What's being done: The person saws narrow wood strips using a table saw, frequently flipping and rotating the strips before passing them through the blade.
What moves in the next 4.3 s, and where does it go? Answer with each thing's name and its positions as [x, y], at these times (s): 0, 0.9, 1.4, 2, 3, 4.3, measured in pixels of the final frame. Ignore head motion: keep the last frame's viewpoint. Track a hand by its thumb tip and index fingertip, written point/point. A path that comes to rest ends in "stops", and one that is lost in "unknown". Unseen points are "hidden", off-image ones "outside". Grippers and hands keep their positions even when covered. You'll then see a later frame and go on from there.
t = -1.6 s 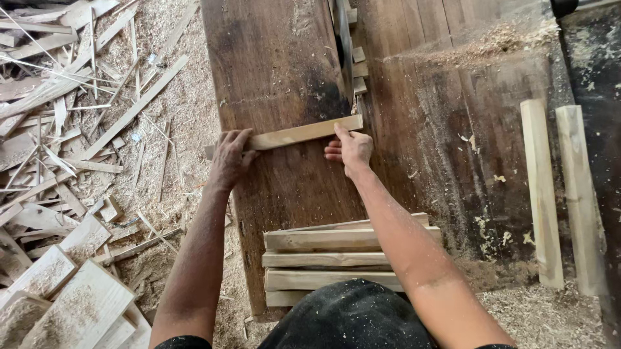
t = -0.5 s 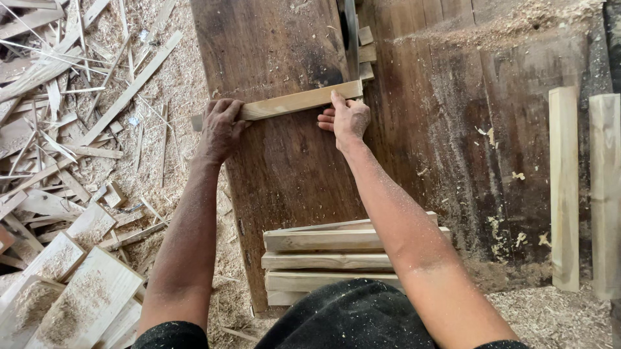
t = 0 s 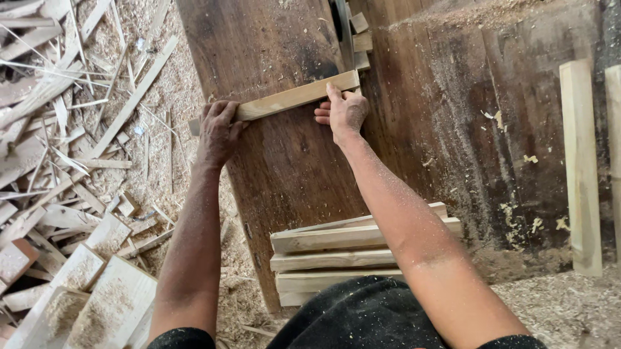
tan wood strip: [276, 103] [274, 103] [272, 102] [280, 120] [377, 254] [377, 254]
pale wood strip: [581, 167] [581, 167] [581, 167] [581, 167] outside [285, 105]
left hand: [245, 124]/[239, 105] [242, 127]/[234, 106] [240, 128]/[231, 108] [242, 158]/[232, 141] [410, 281]/[397, 224] [253, 126]/[243, 110]
right hand: [331, 84]/[326, 96] [326, 82]/[321, 98] [323, 81]/[319, 94] [308, 118]/[313, 137] [568, 209]/[526, 185] [341, 88]/[337, 100]

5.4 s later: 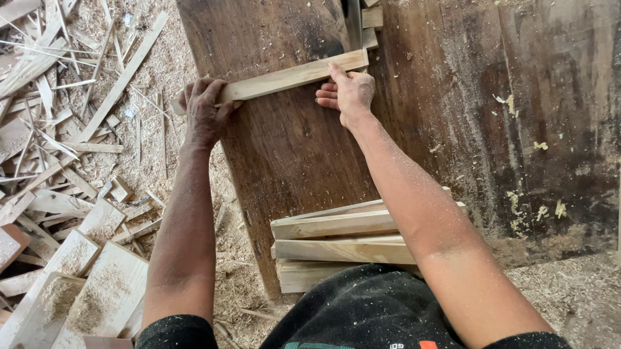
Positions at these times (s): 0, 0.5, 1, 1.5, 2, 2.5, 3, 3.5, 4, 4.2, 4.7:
pale wood strip: [273, 82] [272, 81] [279, 80] [282, 79] [283, 74] [213, 124] [311, 142] [285, 113] [285, 90] [286, 88] [286, 83]
left hand: [240, 105]/[228, 84] [235, 105]/[222, 85] [237, 104]/[224, 88] [240, 104]/[224, 86] [239, 102]/[225, 85] [191, 127]/[166, 110] [267, 153]/[267, 136] [256, 135]/[246, 114] [253, 114]/[241, 94] [254, 112]/[241, 91] [249, 108]/[239, 86]
right hand: [334, 64]/[330, 76] [331, 60]/[325, 75] [332, 58]/[327, 74] [332, 55]/[327, 70] [335, 51]/[328, 67] [223, 148]/[241, 95] [334, 113]/[321, 135] [334, 91]/[331, 107] [331, 71]/[327, 83] [330, 70]/[326, 82] [330, 66]/[326, 79]

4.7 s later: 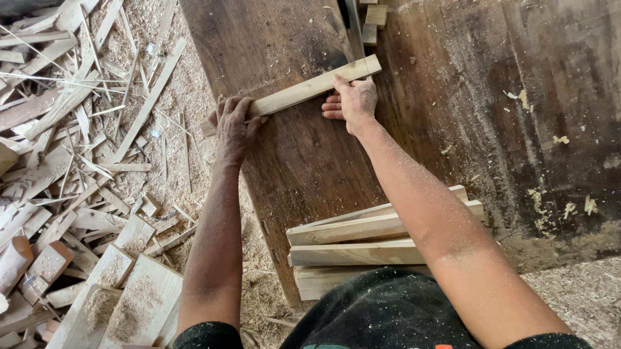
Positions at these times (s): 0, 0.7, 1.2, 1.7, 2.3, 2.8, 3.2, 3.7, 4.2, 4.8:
pale wood strip: [292, 96] [295, 90] [288, 92] [321, 184] [385, 226] [404, 256] [391, 277] stops
pale wood strip with gray streaks: outside outside outside outside outside outside [445, 304] [323, 219] [318, 202] [310, 130]
left hand: [263, 121]/[252, 101] [263, 115]/[254, 96] [263, 115]/[252, 98] [283, 208]/[277, 190] [367, 236]/[359, 208] [381, 268]/[377, 225] [384, 296]/[360, 253] [316, 201]/[309, 177] [299, 198]/[283, 178] [285, 149]/[267, 128]
right hand: [336, 76]/[334, 88] [338, 70]/[335, 83] [336, 68]/[331, 81] [502, 122]/[499, 127] outside outside [451, 178]/[443, 173] [404, 159]/[392, 183] [395, 154]/[391, 174] [366, 106]/[363, 118]

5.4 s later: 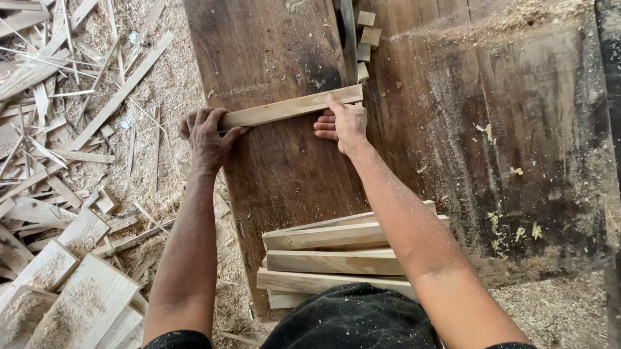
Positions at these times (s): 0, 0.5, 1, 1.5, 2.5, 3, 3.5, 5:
pale wood strip with gray streaks: [274, 111] [273, 111] [274, 108] [270, 106] [272, 109] [273, 109] [270, 105] [264, 125]
left hand: [242, 134]/[226, 114] [243, 132]/[226, 111] [245, 128]/[226, 108] [238, 124]/[221, 105] [238, 133]/[220, 116] [239, 132]/[221, 115] [233, 129]/[216, 110] [217, 144]/[212, 137]
right hand: [330, 95]/[325, 108] [330, 96]/[325, 111] [330, 92]/[324, 108] [326, 90]/[320, 106] [324, 94]/[317, 105] [325, 91]/[318, 104] [323, 88]/[315, 100] [313, 113]/[315, 139]

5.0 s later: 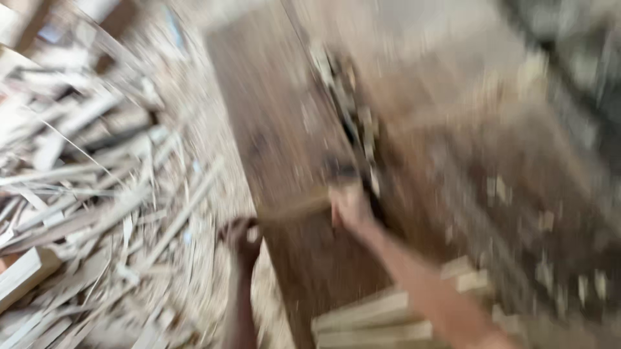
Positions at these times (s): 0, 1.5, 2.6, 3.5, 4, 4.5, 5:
pale wood strip with gray streaks: [296, 207] [312, 217] [313, 198] [313, 193] [308, 192] [346, 292] [339, 291]
left hand: [261, 227]/[257, 222] [295, 235]/[285, 219] [297, 214]/[287, 200] [294, 210]/[286, 195] [295, 207]/[285, 194] [313, 275]/[307, 264] [328, 321]/[321, 301]
right hand: [333, 192]/[337, 213] [347, 200]/[350, 213] [349, 182]/[348, 191] [348, 178]/[347, 188] [345, 174]/[343, 186] [359, 232]/[361, 236] [324, 283]/[334, 234]

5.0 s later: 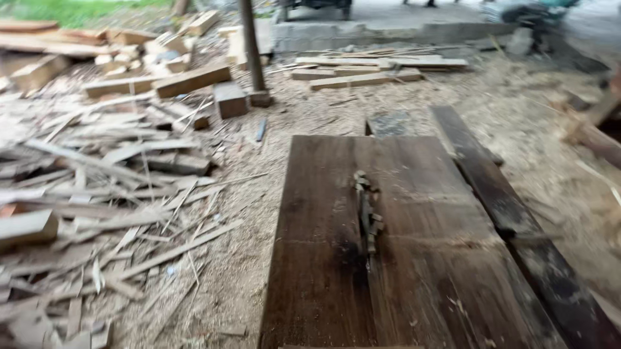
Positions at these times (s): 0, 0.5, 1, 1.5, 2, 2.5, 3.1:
pale wood strip with gray streaks: [327, 300] [327, 286] [346, 317] [353, 322] [357, 318] [382, 335] outside
stack of wood strips: [370, 317] [370, 317] [370, 317] [370, 317] [370, 317] outside outside
left hand: [313, 321]/[310, 305] [319, 294]/[304, 273] [328, 323]/[321, 300] [344, 331]/[330, 306] [339, 319]/[327, 294] outside/[333, 330] outside
right hand: [335, 258]/[348, 233] [417, 313]/[439, 301] [489, 305]/[493, 287] outside outside outside outside

